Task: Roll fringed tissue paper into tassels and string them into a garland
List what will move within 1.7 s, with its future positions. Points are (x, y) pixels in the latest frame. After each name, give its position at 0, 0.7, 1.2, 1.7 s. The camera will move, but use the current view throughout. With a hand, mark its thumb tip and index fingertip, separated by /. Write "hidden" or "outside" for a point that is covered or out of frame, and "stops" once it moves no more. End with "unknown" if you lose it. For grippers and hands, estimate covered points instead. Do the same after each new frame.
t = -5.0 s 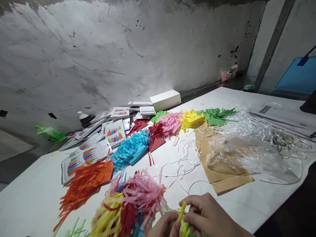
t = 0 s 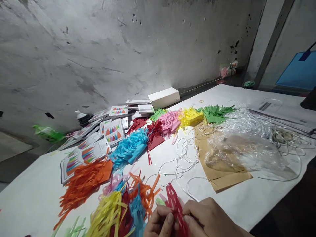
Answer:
red tissue tassel: (176, 211) (176, 214) (168, 214) hidden
right hand: (186, 221)/(182, 229) (179, 226)/(172, 213) (176, 222)/(174, 222) (198, 175)/(195, 182)

